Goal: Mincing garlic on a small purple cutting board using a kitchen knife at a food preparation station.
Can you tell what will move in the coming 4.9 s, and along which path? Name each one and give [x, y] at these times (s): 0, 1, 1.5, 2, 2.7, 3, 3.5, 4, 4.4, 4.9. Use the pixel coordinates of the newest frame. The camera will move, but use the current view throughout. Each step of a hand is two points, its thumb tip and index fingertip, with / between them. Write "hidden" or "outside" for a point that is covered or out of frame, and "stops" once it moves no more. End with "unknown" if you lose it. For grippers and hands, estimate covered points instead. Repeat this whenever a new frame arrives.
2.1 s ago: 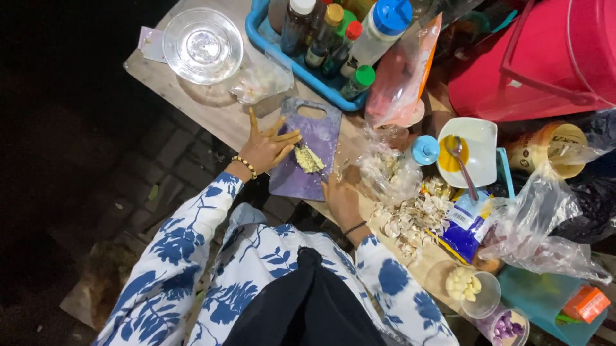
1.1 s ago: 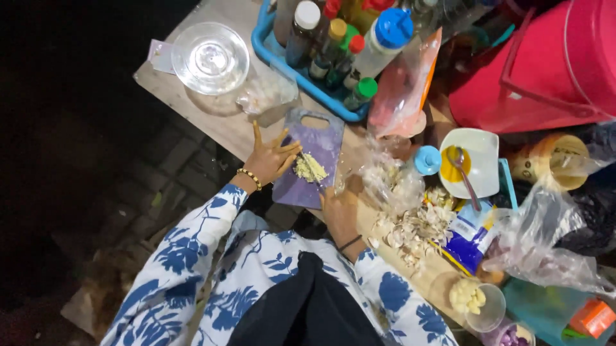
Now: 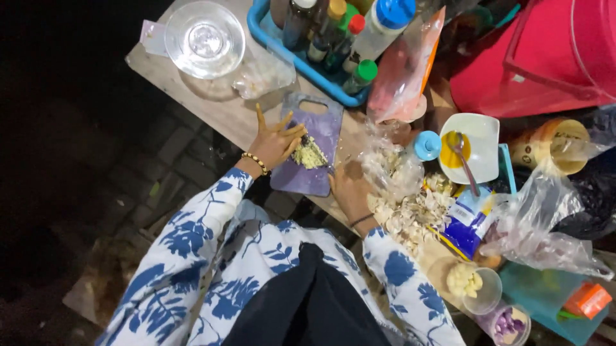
kitchen knife: [321, 157] [319, 166] [319, 165] [321, 161] [323, 145] [319, 159] [312, 170] [313, 167] [315, 164] [318, 163]
left hand: [301, 138]/[307, 131] [298, 147]/[306, 140] [297, 144]/[302, 139] [295, 141]/[301, 136] [292, 131]/[298, 124] [287, 150]/[294, 142] [289, 146]/[296, 141] [291, 148]/[297, 143] [291, 144]/[298, 139] [293, 145]/[300, 139]
right hand: [326, 175]/[340, 171] [323, 187]/[338, 190] [323, 184]/[337, 185] [329, 178]/[342, 177] [333, 158]/[342, 151] [330, 177]/[342, 171] [315, 187]/[328, 192] [320, 189]/[333, 185] [323, 184]/[335, 181] [325, 179]/[340, 178]

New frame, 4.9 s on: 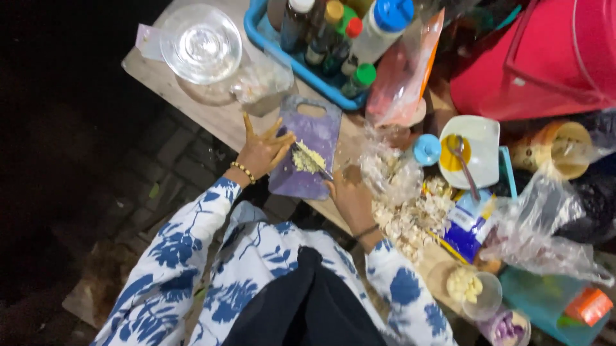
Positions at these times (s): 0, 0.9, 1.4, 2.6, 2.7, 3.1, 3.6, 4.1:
kitchen knife: [316, 164] [296, 185] [317, 167] [319, 171] [319, 170] [312, 173] [329, 162] [330, 165]
left hand: [289, 146]/[297, 139] [271, 167]/[279, 160] [293, 148]/[298, 141] [238, 161]/[235, 148] [250, 184]/[247, 177] [270, 187]/[269, 185] [259, 197]/[261, 193] [261, 194]/[265, 192]
right hand: [323, 181]/[338, 179] [300, 205]/[315, 211] [321, 188]/[336, 189] [329, 189]/[336, 183] [328, 189]/[335, 181] [326, 195]/[330, 184] [348, 193]/[349, 179] [361, 189]/[359, 174]

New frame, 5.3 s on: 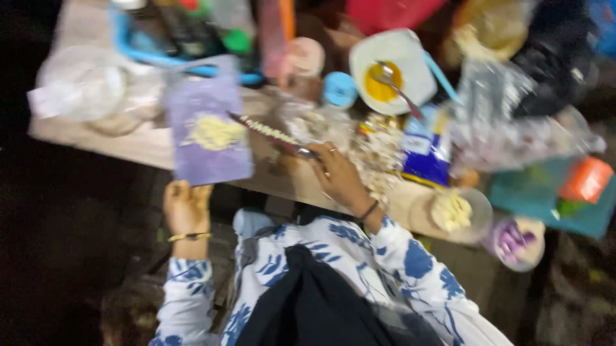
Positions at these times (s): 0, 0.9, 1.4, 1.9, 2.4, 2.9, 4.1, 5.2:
purple cutting board: [209, 122] [274, 140] [259, 133] [267, 134] [262, 137] [262, 145] [272, 152] [263, 132]
kitchen knife: [276, 137] [311, 145] [332, 175] [316, 137] [294, 162] [279, 181] [304, 158] [336, 155]
pile of minced garlic: [215, 133] [278, 150] [266, 141] [275, 142] [267, 146] [267, 156] [277, 161] [267, 142]
left hand: [183, 180]/[182, 181] [230, 181]/[232, 180] [223, 179]/[225, 176] [237, 181]/[237, 177] [237, 186]/[237, 183] [235, 195]/[235, 191] [235, 194]/[237, 190] [223, 176]/[225, 175]
right hand: [310, 163]/[306, 148] [334, 163]/[336, 169] [353, 189]/[355, 195] [331, 161]/[337, 160] [306, 188]/[313, 185] [288, 201]/[296, 202] [318, 179]/[323, 173] [356, 184]/[359, 174]

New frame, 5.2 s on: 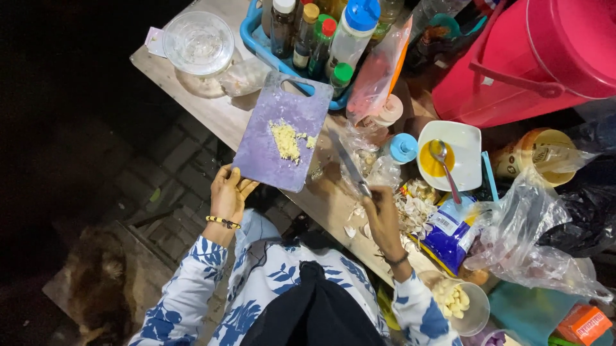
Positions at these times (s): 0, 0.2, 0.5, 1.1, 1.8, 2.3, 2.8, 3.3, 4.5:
purple cutting board: [284, 132] [294, 138] [286, 134] [285, 146] [256, 138] [280, 158] [292, 155] stops
kitchen knife: [350, 166] [324, 153] [325, 171] [332, 163] [323, 171] [300, 183] [304, 164] [300, 198] [313, 174]
pile of minced garlic: [286, 141] [296, 149] [288, 143] [286, 153] [260, 151] [284, 168] [293, 168] [289, 169] [293, 162]
left hand: [236, 168]/[238, 166] [243, 171]/[244, 169] [236, 170]/[238, 168] [235, 177]/[238, 176] [216, 177]/[217, 172] [242, 192]/[242, 188] [245, 174]/[245, 167] [240, 180]/[247, 177] [268, 192]/[263, 187]
right hand: [365, 198]/[369, 189] [345, 181]/[340, 183] [343, 195]/[343, 200] [351, 190]/[353, 182] [338, 194]/[341, 185] [318, 207]/[321, 203] [328, 181]/[330, 176] [322, 210]/[321, 203] [336, 183]/[335, 173]

